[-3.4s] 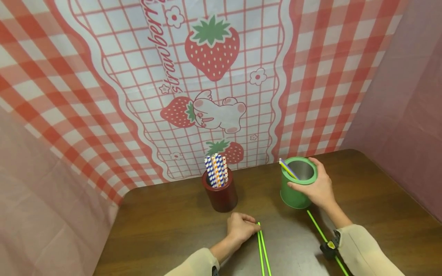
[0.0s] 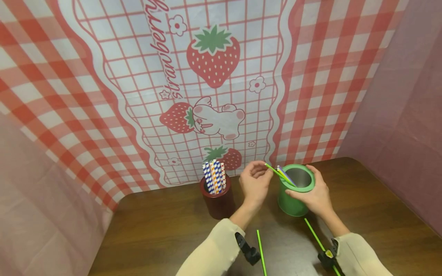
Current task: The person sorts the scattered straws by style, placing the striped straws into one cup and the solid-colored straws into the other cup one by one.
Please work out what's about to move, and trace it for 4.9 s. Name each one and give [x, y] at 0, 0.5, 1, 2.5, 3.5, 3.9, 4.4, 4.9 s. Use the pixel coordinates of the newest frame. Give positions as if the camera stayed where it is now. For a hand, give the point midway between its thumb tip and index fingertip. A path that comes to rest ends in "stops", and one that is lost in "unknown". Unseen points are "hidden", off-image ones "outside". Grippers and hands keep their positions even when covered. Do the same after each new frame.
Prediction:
green straw: [262, 256] [262, 256] [262, 256] [262, 258] [261, 247] [273, 203] [274, 182] [271, 173]
left hand: [272, 167] [275, 173] [269, 190] [262, 233] [259, 212] [255, 176] [251, 163] [252, 159]

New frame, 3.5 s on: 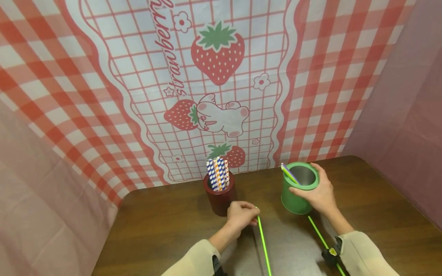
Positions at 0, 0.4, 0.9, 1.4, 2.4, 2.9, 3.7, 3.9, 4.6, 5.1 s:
green straw: [264, 244] [277, 200] [278, 179] [275, 170] [290, 177] [291, 178] hidden hidden hidden hidden
left hand: [262, 210] [258, 174] [254, 161] [255, 157] [287, 171] [289, 175] [299, 208] [309, 215] [316, 220] [318, 223]

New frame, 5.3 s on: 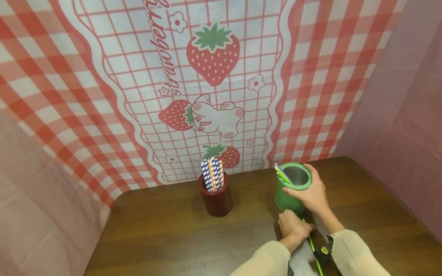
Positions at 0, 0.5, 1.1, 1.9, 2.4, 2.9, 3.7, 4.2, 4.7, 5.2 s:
green straw: [313, 248] [313, 249] [311, 249] [281, 215] [275, 167] [278, 154] [287, 167] [288, 176] [285, 173] [285, 172]
left hand: [310, 223] [309, 222] [304, 221] [264, 182] [259, 142] [267, 134] [280, 149] [281, 153] [278, 151] [267, 142]

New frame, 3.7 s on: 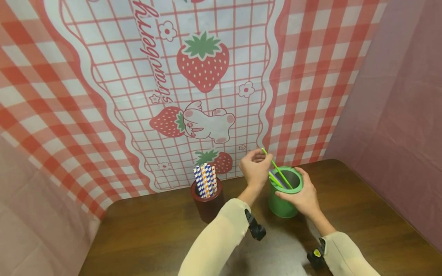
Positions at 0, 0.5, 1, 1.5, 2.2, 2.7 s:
left hand: [271, 153] [272, 156] [269, 155] [258, 146] [248, 147] [217, 149]
right hand: [290, 180] [290, 180] [290, 180] [290, 180] [291, 177] [300, 169]

